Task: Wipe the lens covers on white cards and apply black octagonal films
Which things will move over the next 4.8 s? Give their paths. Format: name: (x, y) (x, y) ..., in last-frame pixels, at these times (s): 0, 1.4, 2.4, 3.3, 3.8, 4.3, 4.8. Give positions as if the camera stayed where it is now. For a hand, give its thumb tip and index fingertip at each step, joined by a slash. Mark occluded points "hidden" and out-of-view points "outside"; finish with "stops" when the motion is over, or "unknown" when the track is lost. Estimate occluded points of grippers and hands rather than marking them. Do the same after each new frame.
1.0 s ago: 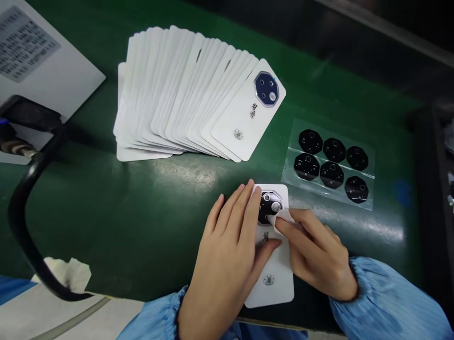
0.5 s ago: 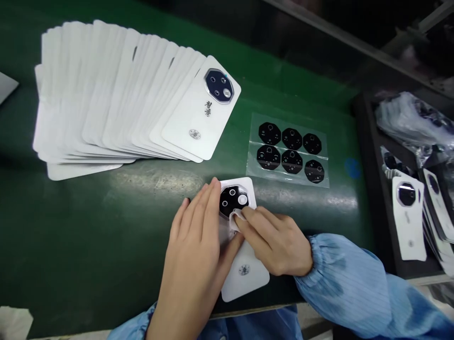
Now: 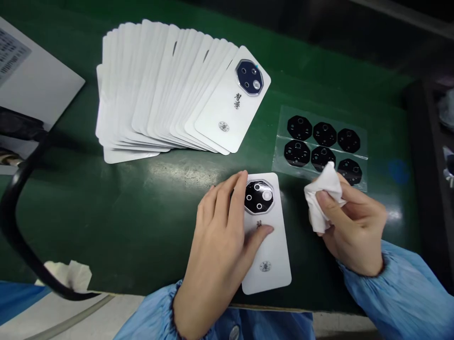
white wiping cloth: (323, 196) (304, 220) (270, 218) (297, 209) (277, 217) (282, 213) (281, 212)
right hand: (316, 194)/(310, 195) (299, 218)/(293, 221) (282, 234)/(266, 222) (295, 212)/(285, 213) (286, 226)/(270, 218) (291, 220)/(275, 219) (291, 221)/(272, 221)

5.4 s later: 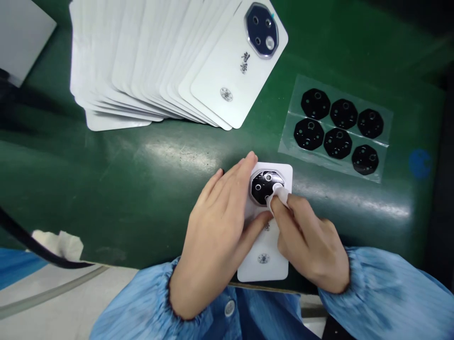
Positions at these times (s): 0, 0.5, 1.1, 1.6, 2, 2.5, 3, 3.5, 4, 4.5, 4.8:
white wiping cloth: (279, 196) (298, 197) (280, 202) (278, 205) (278, 197) (316, 199) (329, 191) (288, 204) (272, 206) (278, 203) (279, 205)
right hand: (288, 212)/(267, 200) (298, 199)/(292, 207) (295, 211)/(271, 203) (285, 222)/(269, 202) (284, 215)/(268, 194) (308, 198)/(301, 200) (322, 187)/(312, 186) (300, 219)/(273, 206) (282, 225)/(267, 203) (284, 220)/(269, 198) (285, 220)/(269, 200)

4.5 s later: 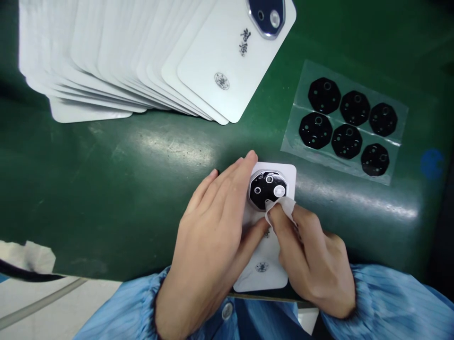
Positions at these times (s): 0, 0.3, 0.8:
white wiping cloth: (281, 209) (281, 211) (325, 202)
right hand: (288, 228)/(271, 203) (288, 228)/(270, 205) (321, 204)/(317, 223)

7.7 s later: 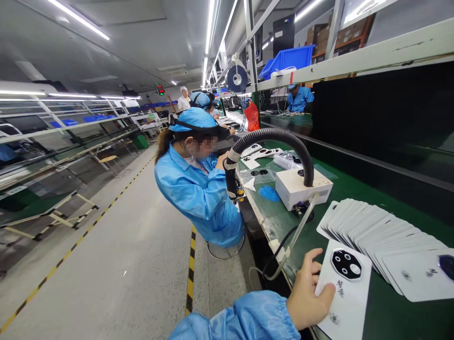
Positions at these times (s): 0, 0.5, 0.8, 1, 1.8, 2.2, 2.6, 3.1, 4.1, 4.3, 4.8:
white card with black octagonal lens cover: (343, 293) (359, 307) outside outside outside outside outside outside outside stops
left hand: (340, 294)/(321, 252) (356, 327)/(343, 268) unknown

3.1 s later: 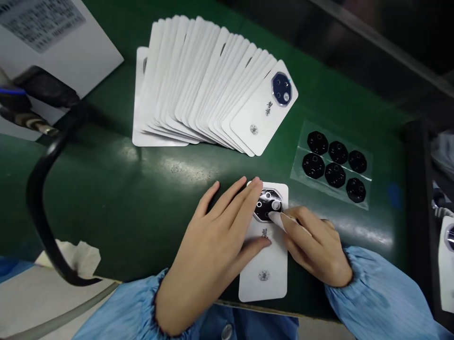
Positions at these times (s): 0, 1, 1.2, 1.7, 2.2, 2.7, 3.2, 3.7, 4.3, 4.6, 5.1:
white wiping cloth: (277, 219) (274, 222) (273, 222) (272, 220) (292, 215) (273, 222) (272, 222) (272, 220) (272, 222) (271, 221) (317, 205)
right hand: (288, 225)/(275, 220) (282, 232)/(270, 221) (282, 232)/(270, 220) (283, 230)/(270, 219) (293, 220)/(280, 213) (282, 231)/(270, 222) (282, 231)/(270, 221) (281, 230)/(271, 220) (283, 231)/(271, 222) (282, 230)/(270, 220) (310, 205)/(300, 201)

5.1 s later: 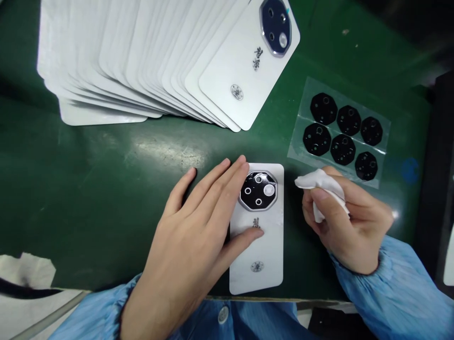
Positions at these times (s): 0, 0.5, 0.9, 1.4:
white card with black octagonal lens cover: (257, 229) (258, 228) (257, 229) (255, 249)
white wiping cloth: (323, 190) (266, 210) (265, 207) (346, 184)
left hand: (255, 221)/(248, 165) (255, 220)/(250, 167) (255, 219)/(251, 167) (252, 234)/(238, 158)
right hand: (313, 189)/(300, 186) (283, 215)/(266, 211) (279, 214)/(263, 204) (330, 178)/(324, 177)

